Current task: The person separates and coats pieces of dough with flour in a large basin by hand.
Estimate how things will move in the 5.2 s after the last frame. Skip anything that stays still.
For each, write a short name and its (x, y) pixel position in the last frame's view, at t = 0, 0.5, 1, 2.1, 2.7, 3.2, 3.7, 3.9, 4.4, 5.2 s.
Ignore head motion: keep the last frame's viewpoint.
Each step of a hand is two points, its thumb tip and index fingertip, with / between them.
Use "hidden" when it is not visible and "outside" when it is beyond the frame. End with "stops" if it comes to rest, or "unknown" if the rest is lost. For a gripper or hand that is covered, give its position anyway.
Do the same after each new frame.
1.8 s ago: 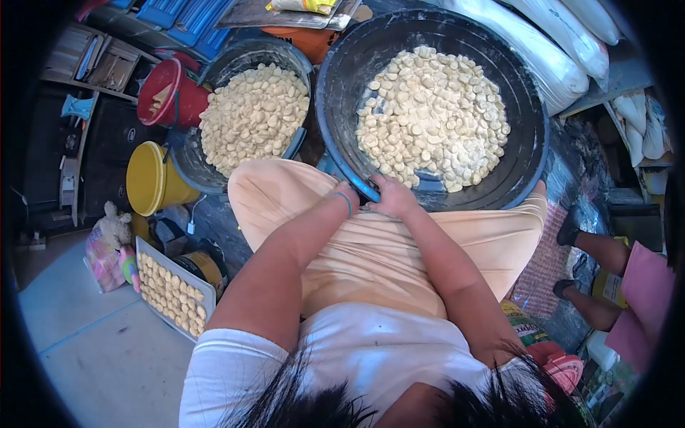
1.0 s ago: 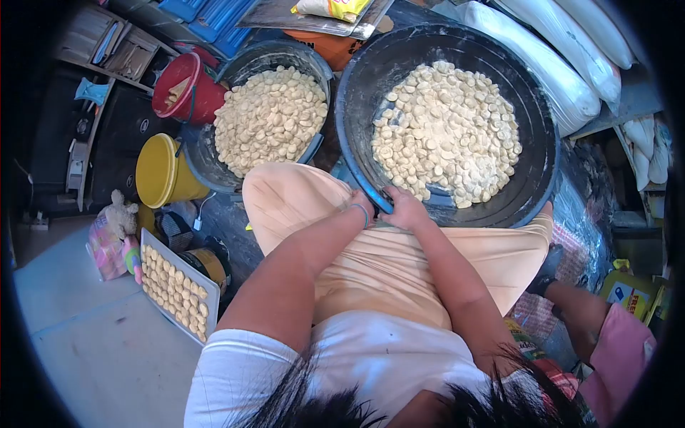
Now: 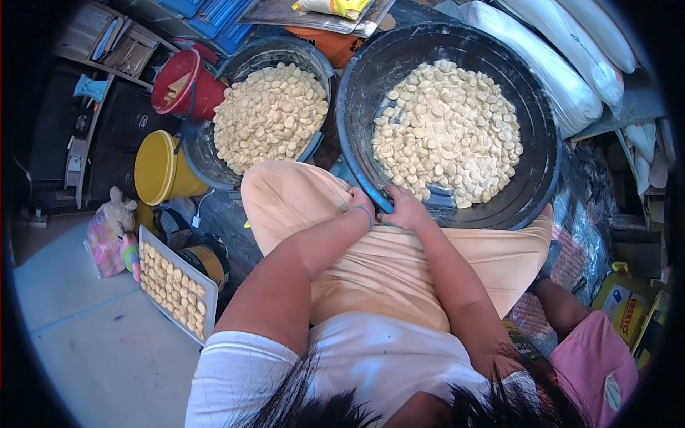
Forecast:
handful of floured dough pieces: hidden hidden hidden hidden (396, 139) (403, 144) (403, 144) (403, 144) (411, 160) (403, 165)
left hand: (370, 215)/(364, 204) (371, 217)/(363, 203) (372, 217)/(367, 203) (397, 120)/(392, 121) (407, 117)/(397, 130) (400, 113)/(396, 110) (392, 92)/(394, 90) (397, 104)/(393, 102) (401, 145)/(388, 142) (406, 145)/(400, 154)
right hand: (382, 218)/(389, 186) (381, 218)/(388, 186) (381, 218)/(388, 185) (433, 189)/(441, 194) (401, 137)/(395, 140) (407, 127)/(412, 117) (426, 106)/(429, 105) (390, 150)/(395, 131) (434, 175)/(433, 190) (440, 167)/(425, 178)

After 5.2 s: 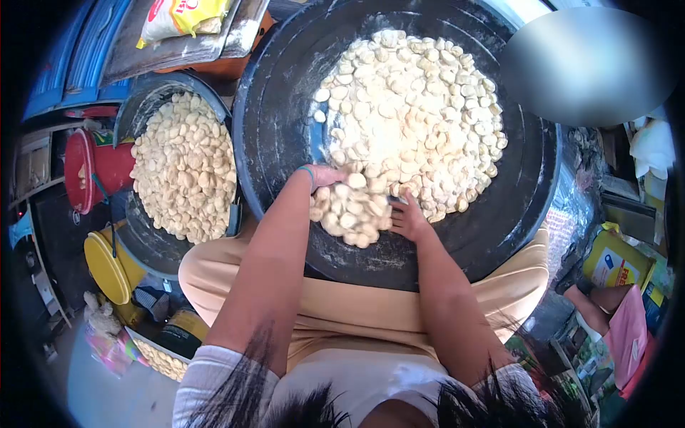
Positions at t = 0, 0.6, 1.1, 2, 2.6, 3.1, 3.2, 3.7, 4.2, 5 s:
handful of floured dough pieces: (352, 208) (355, 215) (372, 221) hidden hidden hidden hidden hidden hidden hidden
left hand: (351, 166)/(348, 170) (368, 199)/(355, 187) (363, 226)/(367, 187) (185, 170)/(180, 156) (349, 130)/(339, 101) (282, 115)/(281, 106) (275, 109)/(276, 97) (269, 106)/(268, 97) (265, 103)/(267, 97) (263, 104)/(268, 98)
right hand: (401, 187)/(384, 198) (371, 195)/(366, 203) (381, 203)/(367, 205) (348, 176)/(351, 176) (365, 138)/(370, 125) (346, 108)/(344, 75) (345, 88)/(346, 66) (320, 104)/(321, 85) (332, 103)/(327, 92) (303, 145)/(307, 121)

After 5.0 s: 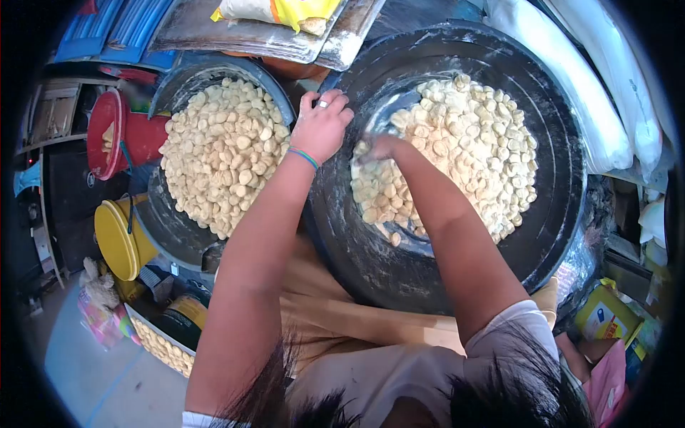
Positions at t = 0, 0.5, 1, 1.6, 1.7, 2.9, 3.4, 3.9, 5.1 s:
clump of stuck dough pieces: hidden hidden (404, 285) (453, 312) (459, 307) (401, 260) (404, 253) (403, 251) (406, 260)
left hand: (340, 122)/(345, 117) (370, 153)/(366, 141) (390, 278)/(404, 264) (443, 329)/(454, 291) (449, 324)/(461, 292) (406, 275)/(412, 233) (404, 268)/(412, 226) (400, 252)/(415, 228) (405, 252)/(422, 231)
right hand: (358, 165)/(362, 141) (393, 246)/(392, 221) (401, 298)/(417, 272) (477, 306)/(480, 293) (498, 299)/(499, 283) (451, 275)/(460, 252) (444, 262)/(443, 249) (417, 268)/(428, 236) (437, 258)/(446, 228)

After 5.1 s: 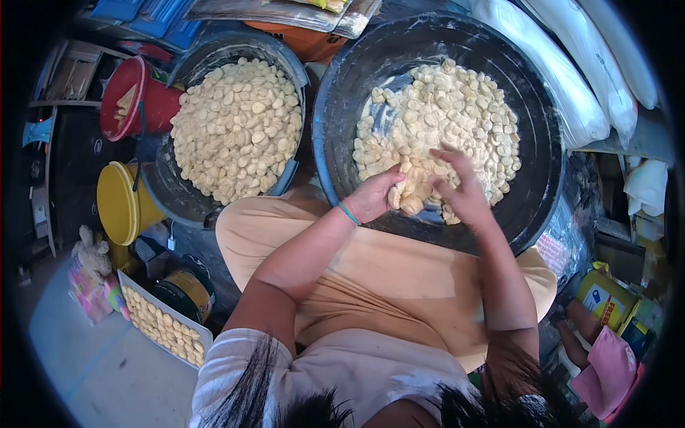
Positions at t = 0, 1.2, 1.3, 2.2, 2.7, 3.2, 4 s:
clump of stuck dough pieces: (407, 186) (397, 176) (400, 180) (410, 200) (406, 188) (412, 175) hidden
left hand: (405, 173)/(419, 162) (394, 168)/(405, 152) (396, 172)/(409, 156) (415, 204)/(424, 171) (400, 193)/(410, 152) (402, 186)/(416, 157) (332, 118)/(317, 87)
right hand: (434, 179)/(439, 152) (498, 151)/(495, 133) (488, 153)/(484, 134) (418, 186)/(416, 166) (416, 199)/(414, 171) (422, 188)/(423, 159) (426, 190)/(417, 207)

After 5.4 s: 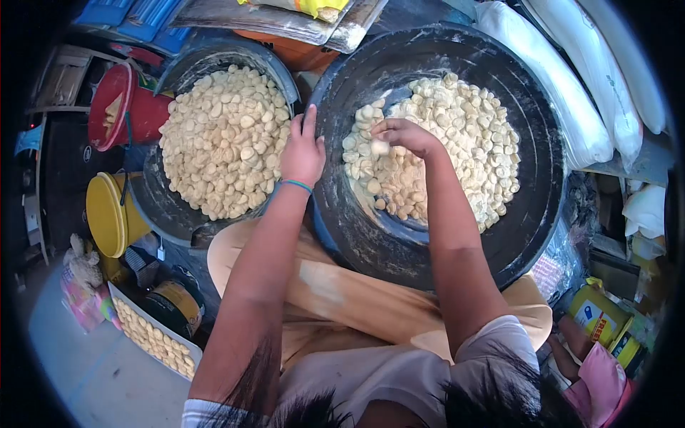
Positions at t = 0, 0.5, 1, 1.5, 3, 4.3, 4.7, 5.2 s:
handful of floured dough pieces: hidden hidden hidden hidden hidden (373, 184) (371, 201) (370, 202)
left hand: (319, 138)/(311, 107) (318, 137)/(309, 105) (331, 144)/(335, 112) (339, 148)/(339, 130) (328, 139)/(335, 133) (381, 129)/(370, 119) (394, 178)/(373, 170) (386, 163)/(362, 149)
right hand: (380, 130)/(374, 125) (350, 134)/(360, 120) (347, 139)/(346, 131) (375, 132)/(378, 115) (352, 199)/(357, 174) (403, 196)/(387, 205) (387, 194)/(386, 199) (384, 193)/(373, 195)

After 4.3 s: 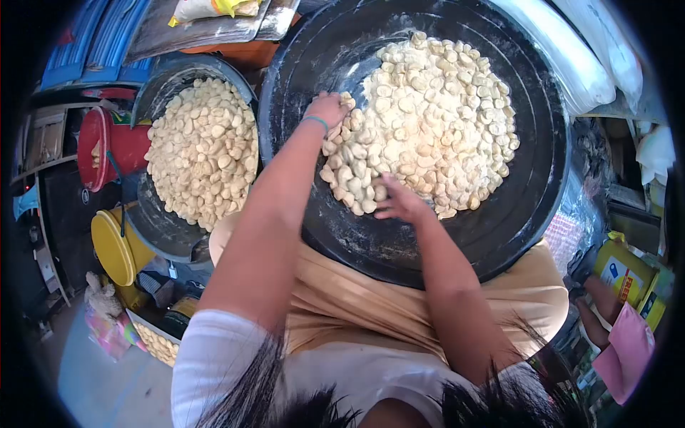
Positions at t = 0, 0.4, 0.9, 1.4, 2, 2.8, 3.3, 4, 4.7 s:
handful of floured dough pieces: (353, 166) (354, 184) (355, 186) (362, 199) (379, 209) (183, 136) hidden hidden hidden
small handful of floured dough pieces: hidden hidden hidden hidden hidden hidden (349, 157) (359, 179) (380, 210)
left hand: (350, 107)/(339, 99) (372, 156)/(352, 152) (363, 141)/(338, 132) (387, 177)/(372, 173) (370, 227)/(367, 182) (154, 144)/(166, 127) (309, 93)/(302, 79) (371, 148)/(355, 142) (372, 210)/(366, 188)
right hand: (385, 173)/(373, 185) (367, 174)/(373, 179) (366, 174)/(358, 177) (389, 174)/(375, 186) (384, 188)/(375, 186) (197, 124)/(208, 103) (346, 150)/(353, 124) (359, 177)/(358, 182) (374, 208)/(381, 196)

